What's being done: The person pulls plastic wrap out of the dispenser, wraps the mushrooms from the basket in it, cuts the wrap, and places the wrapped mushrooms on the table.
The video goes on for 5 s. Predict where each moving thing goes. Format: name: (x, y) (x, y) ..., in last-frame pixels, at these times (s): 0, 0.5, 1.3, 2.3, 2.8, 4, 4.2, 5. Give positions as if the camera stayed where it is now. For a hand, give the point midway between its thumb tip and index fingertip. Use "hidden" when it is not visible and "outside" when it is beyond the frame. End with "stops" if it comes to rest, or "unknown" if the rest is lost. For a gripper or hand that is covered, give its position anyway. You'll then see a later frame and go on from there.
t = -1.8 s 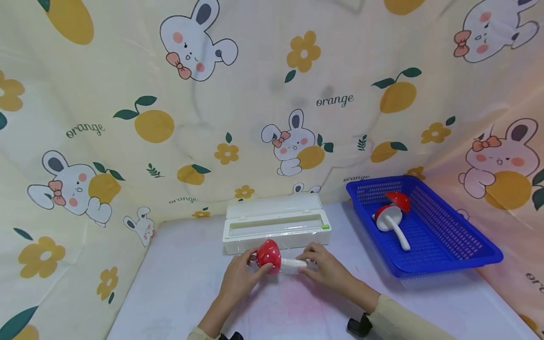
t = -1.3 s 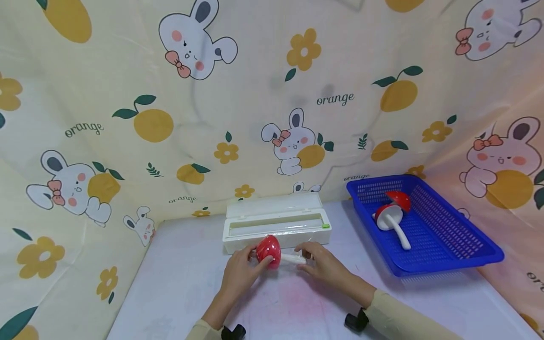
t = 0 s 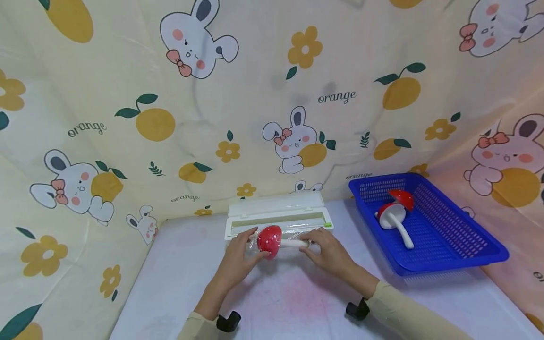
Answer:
red and white toy mushroom: (276, 242) (272, 235) (269, 210) (271, 205) (268, 235) (275, 263) stops
clear plastic wrap sheet: (282, 239) (281, 233) (281, 215) (282, 213) (282, 232) (284, 260) stops
left hand: (269, 240) (270, 237) (266, 212) (266, 206) (268, 233) (274, 261) (275, 258) (278, 255)
right hand: (305, 245) (303, 235) (299, 208) (301, 200) (303, 232) (304, 270) (303, 268) (309, 263)

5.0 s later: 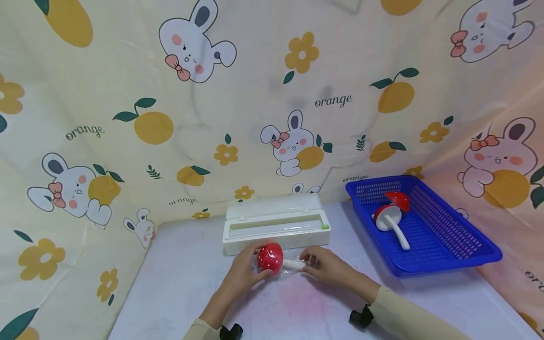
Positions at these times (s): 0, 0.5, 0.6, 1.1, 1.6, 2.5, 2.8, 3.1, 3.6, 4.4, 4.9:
left hand: (276, 257) (274, 256) (275, 255) (281, 244) (301, 231) (321, 223) (325, 225) (327, 226) (330, 228) (320, 228) (316, 228)
right hand: (307, 264) (324, 238) (325, 233) (322, 224) stops

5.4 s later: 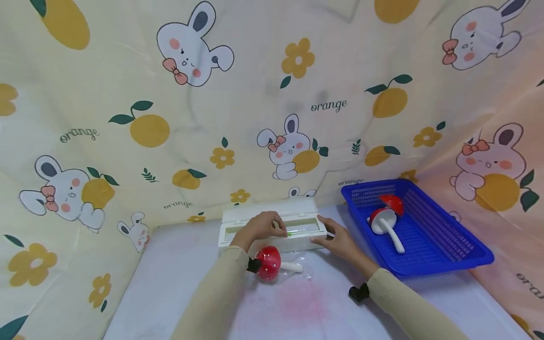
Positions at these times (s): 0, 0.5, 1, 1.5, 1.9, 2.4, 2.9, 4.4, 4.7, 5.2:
green slide cutter: (290, 233) (275, 236) (249, 239) (227, 241) (223, 240) hidden hidden (222, 241) stops
left hand: (292, 235) (277, 237) (251, 240) (229, 242) (227, 242) (245, 246) (246, 247) (261, 264) (261, 259) (264, 259)
right hand: (320, 227) (320, 227) (320, 227) (320, 227) (321, 228) (320, 229) (319, 238) (304, 271) (303, 266) (299, 267)

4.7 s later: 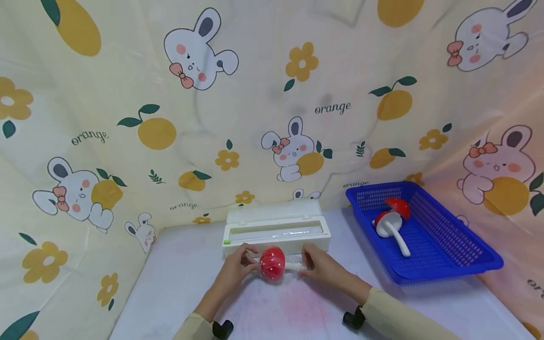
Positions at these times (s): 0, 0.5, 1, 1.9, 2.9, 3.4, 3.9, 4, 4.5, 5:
red and white toy mushroom: (278, 264) (279, 265) (280, 263) (280, 255) (282, 255) (274, 250) stops
clear plastic wrap sheet: (283, 263) (284, 265) (285, 263) (284, 256) (285, 255) (279, 250) stops
left hand: (265, 260) (267, 261) (268, 259) (266, 250) (267, 255) (259, 248) (260, 242) (261, 243) (263, 238) (268, 241)
right hand: (306, 268) (302, 269) (304, 265) (304, 255) (304, 257) (302, 250) stops

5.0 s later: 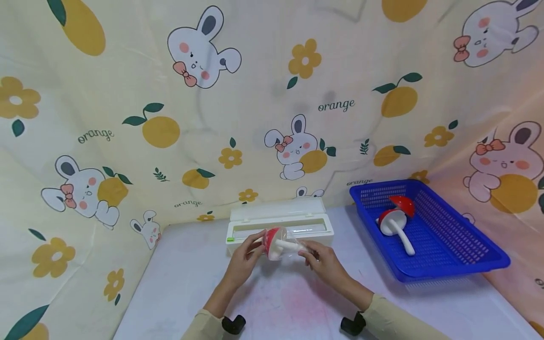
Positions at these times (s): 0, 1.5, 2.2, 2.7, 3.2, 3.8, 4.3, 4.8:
red and white toy mushroom: (280, 245) (276, 249) (278, 247) (275, 249) (275, 246) (274, 244) (267, 246) (253, 249)
clear plastic wrap sheet: (283, 245) (280, 250) (281, 248) (278, 251) (278, 248) (277, 248) (269, 251) (253, 253)
left hand: (271, 239) (270, 241) (272, 246) (271, 243) (268, 240) (269, 238) (263, 239) (251, 240)
right hand: (303, 248) (300, 252) (300, 256) (297, 261) (294, 261) (289, 264) (290, 265) (301, 259)

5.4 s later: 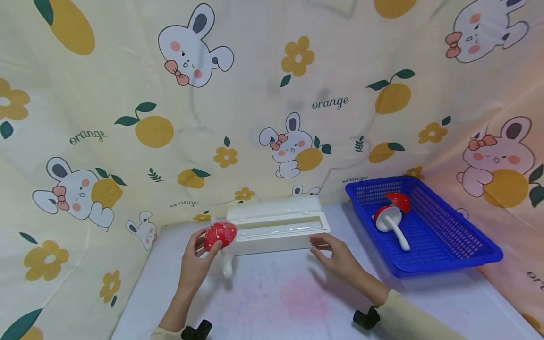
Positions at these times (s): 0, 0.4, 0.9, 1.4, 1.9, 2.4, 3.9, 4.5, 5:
red and white toy mushroom: (223, 243) (208, 241) (196, 240) (196, 238) (195, 239) (187, 240) stops
clear plastic wrap sheet: (224, 248) (210, 247) (198, 245) (197, 244) (196, 244) (188, 244) stops
left hand: (220, 235) (204, 232) (195, 230) (196, 229) (195, 230) (186, 231) (245, 230) stops
right hand: (315, 244) (319, 231) (317, 223) (315, 225) (315, 225) (316, 224) stops

